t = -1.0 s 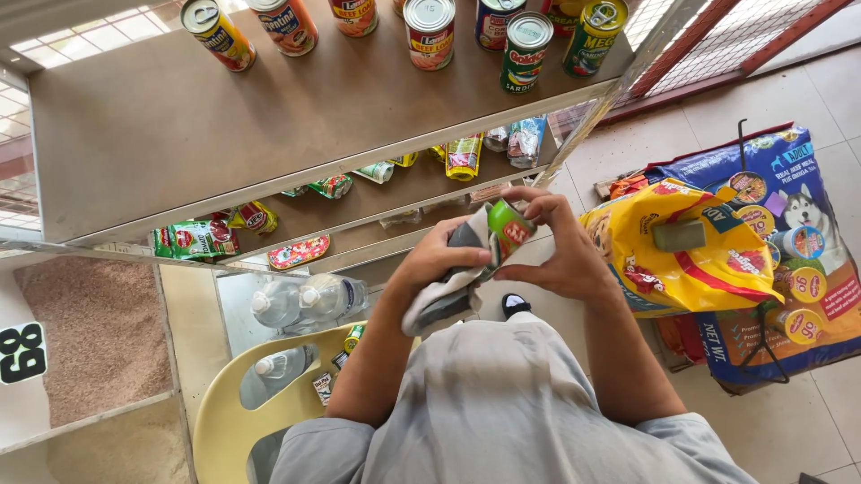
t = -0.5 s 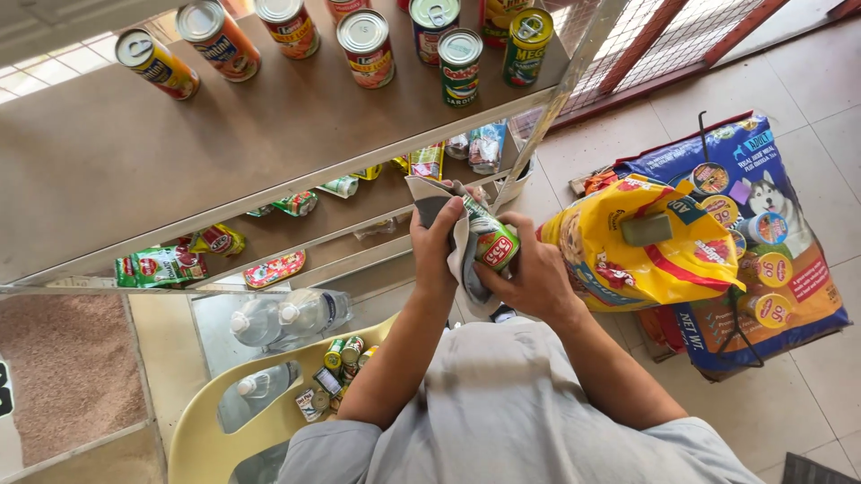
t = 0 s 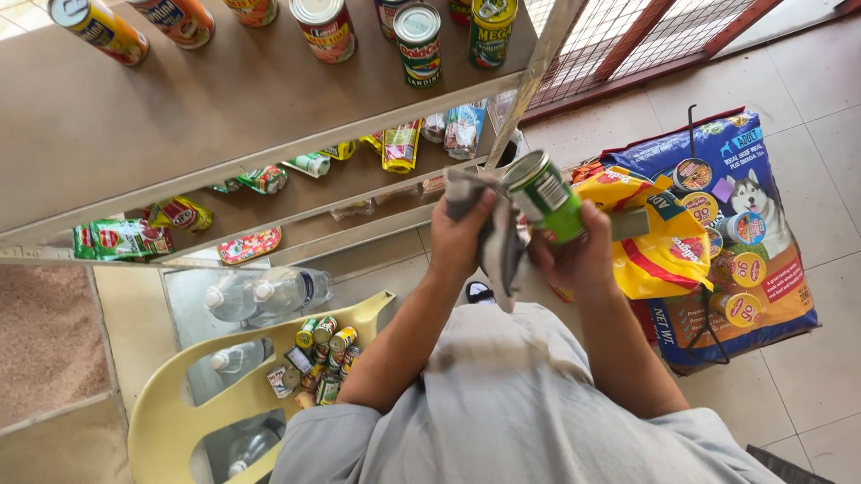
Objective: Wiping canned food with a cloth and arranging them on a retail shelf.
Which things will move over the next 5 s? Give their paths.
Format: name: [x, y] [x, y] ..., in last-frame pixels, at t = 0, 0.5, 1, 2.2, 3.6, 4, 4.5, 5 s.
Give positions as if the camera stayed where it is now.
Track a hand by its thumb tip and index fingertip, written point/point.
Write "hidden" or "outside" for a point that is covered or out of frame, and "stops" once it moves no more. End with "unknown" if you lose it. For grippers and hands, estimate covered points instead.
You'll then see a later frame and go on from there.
green sardine can with red logo: [543, 196] [599, 194] [567, 194] [342, 85] [285, 104] hidden hidden hidden
gray and white cloth: [492, 231] [573, 233] [543, 248] [332, 329] [385, 378] [362, 357] [450, 259] [391, 288]
left hand: [505, 194]/[493, 186] [578, 160]/[571, 159] [512, 195]/[520, 186] [296, 295]/[306, 284] [342, 367]/[351, 362] [321, 362]/[330, 359] [308, 377]/[304, 383] [290, 387]/[285, 391]
right hand: [597, 203]/[535, 212] [590, 224]/[605, 172] [563, 221]/[570, 168] [342, 116]/[356, 58] [407, 367]/[381, 362] [386, 386]/[389, 372] [454, 263]/[465, 262] [393, 294]/[404, 283]

